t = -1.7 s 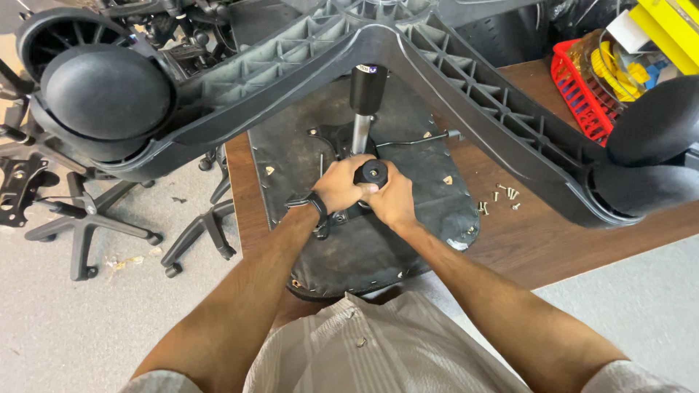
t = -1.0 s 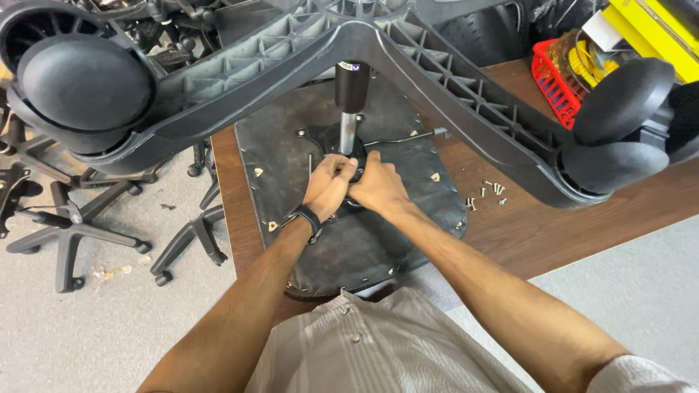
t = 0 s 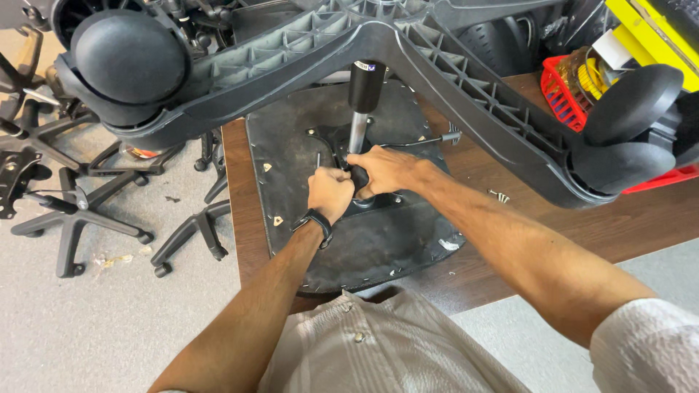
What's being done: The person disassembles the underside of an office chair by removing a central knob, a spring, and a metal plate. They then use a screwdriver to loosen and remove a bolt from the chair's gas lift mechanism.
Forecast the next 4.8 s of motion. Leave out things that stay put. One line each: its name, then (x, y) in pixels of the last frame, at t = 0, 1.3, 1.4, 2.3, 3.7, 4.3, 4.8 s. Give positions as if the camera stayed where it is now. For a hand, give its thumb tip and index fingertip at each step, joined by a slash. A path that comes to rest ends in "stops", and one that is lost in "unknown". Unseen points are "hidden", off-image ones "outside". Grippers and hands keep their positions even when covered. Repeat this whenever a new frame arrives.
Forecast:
left hand: (346, 179)/(349, 180) (343, 145)/(353, 169) stops
right hand: (364, 200)/(360, 171) (370, 199)/(353, 168) (353, 191)/(366, 156) (364, 196)/(359, 161) (349, 186)/(371, 159) (376, 196)/(353, 174) (356, 190)/(370, 162)

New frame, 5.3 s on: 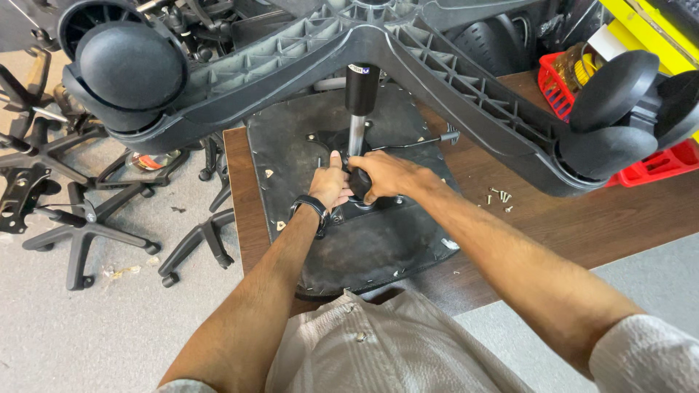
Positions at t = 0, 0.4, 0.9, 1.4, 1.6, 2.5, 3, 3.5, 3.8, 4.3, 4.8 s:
right hand: (365, 206)/(348, 168) (347, 191)/(367, 163) (369, 202)/(351, 169) (358, 194)/(358, 167) (371, 205)/(348, 186) (357, 203)/(361, 164) (377, 193)/(346, 180) (369, 201)/(345, 178) (353, 192)/(370, 165) (364, 205)/(362, 159) (361, 196)/(372, 161)

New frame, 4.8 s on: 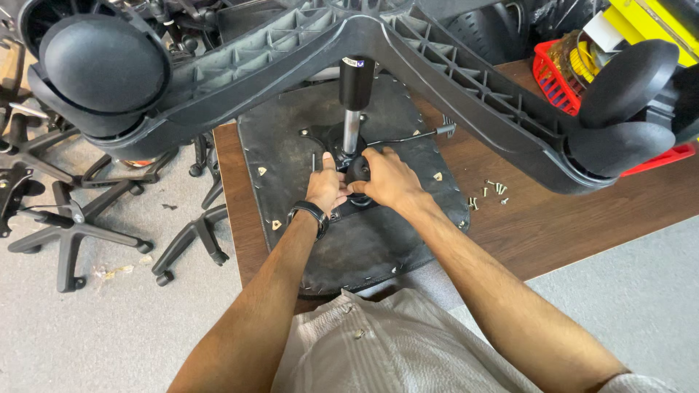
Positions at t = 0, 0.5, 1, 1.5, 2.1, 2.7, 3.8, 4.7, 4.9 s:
left hand: (325, 153)/(346, 176) (328, 151)/(347, 173) (329, 151)/(349, 172) (337, 149)/(343, 167) (351, 144)/(356, 162) (368, 162)/(360, 163) (366, 159)/(360, 162) (345, 139)/(353, 153) (348, 142)/(354, 159)
right hand: (358, 191)/(369, 155) (357, 194)/(348, 157) (357, 194)/(353, 154) (355, 189)/(361, 157) (362, 145)/(393, 111) (450, 71)/(431, 59) (448, 65)/(425, 61) (365, 194)/(368, 148) (380, 187)/(392, 144)

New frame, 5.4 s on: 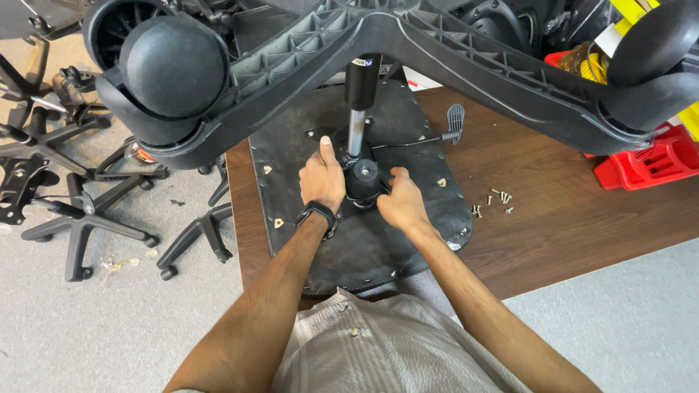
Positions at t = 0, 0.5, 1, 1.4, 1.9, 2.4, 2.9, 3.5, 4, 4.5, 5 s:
left hand: (329, 140)/(334, 162) (333, 141)/(338, 162) (339, 143)/(346, 162) (334, 148)/(339, 165) (356, 157)/(358, 167) (355, 161)/(360, 174) (346, 162)/(357, 175) stops
right hand: (387, 197)/(397, 169) (378, 200)/(394, 173) (361, 207)/(387, 175) (347, 199)/(375, 164) (372, 207)/(355, 175) (353, 203)/(371, 158) (359, 201)/(360, 164) (366, 192)/(351, 158) (362, 191)/(370, 156) (366, 188)/(349, 154) (376, 186)/(362, 156)

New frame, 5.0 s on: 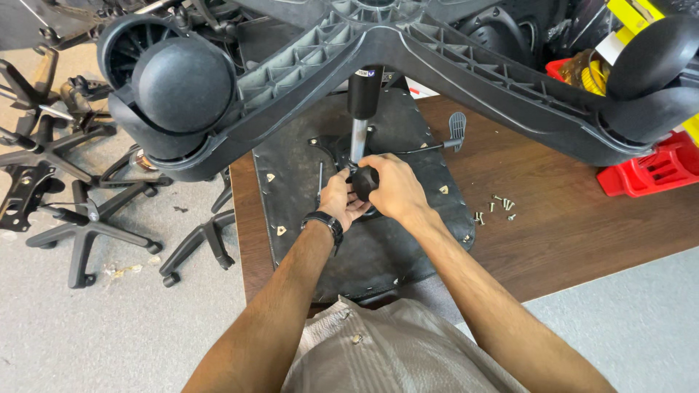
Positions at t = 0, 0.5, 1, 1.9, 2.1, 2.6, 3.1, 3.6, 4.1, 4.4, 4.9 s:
black round tension knob: (365, 181) (416, 183) (444, 182) (468, 178) stops
round metal washer plate: hidden (371, 182) (367, 180) (364, 183) (364, 184) (321, 153) (318, 167) (318, 167) (318, 167) (305, 154) (379, 156)
left hand: (346, 169)/(361, 181) (371, 171)/(365, 175) (389, 197)/(368, 181) (378, 196)/(361, 179) (379, 195)/(363, 179) (339, 146)/(333, 157) (343, 174)/(338, 181) (321, 163)/(307, 164) (313, 170)/(307, 166) (318, 161)/(316, 159) (359, 140)/(366, 147)
right hand: (377, 190)/(362, 161) (419, 179)/(428, 174) (446, 181)/(453, 176) (463, 185)/(472, 167) (467, 190)/(479, 161) (394, 193)/(399, 166) (358, 206)/(368, 171) (358, 207)/(370, 174) (360, 209)/(372, 179) (361, 203)/(375, 175) (382, 157)/(381, 157)

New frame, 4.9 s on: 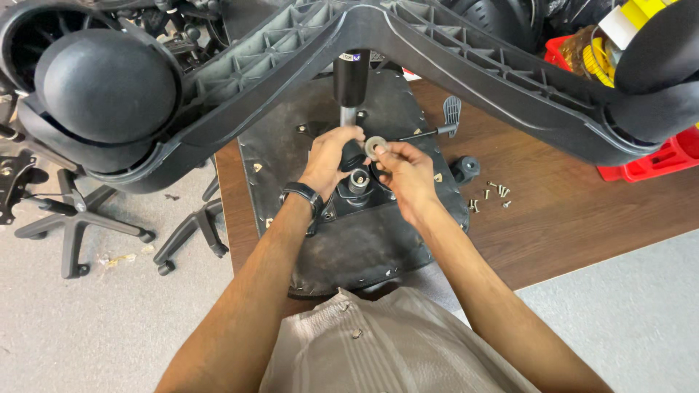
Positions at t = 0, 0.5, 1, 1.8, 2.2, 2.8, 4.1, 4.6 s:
black plastic spring cup: (352, 154) (346, 150) (401, 167) (476, 186) (471, 188) (470, 181) (476, 193) (476, 193)
metal coil spring: (358, 180) (358, 180) (358, 180) (358, 180) (358, 180) (360, 176) (495, 172) (484, 167)
left hand: (353, 130)/(361, 137) (334, 135)/(349, 147) (409, 141)/(388, 142) (370, 166)/(370, 161) (341, 180)/(342, 161) (367, 186)/(363, 164) (364, 180)/(362, 161) (358, 185)/(355, 168)
right hand: (378, 148)/(377, 147) (380, 148)/(381, 149) (412, 162)/(408, 159) (471, 174)/(500, 171) (461, 187)/(481, 174) (461, 174)/(487, 163) (499, 174)/(509, 176) (486, 175)/(491, 172)

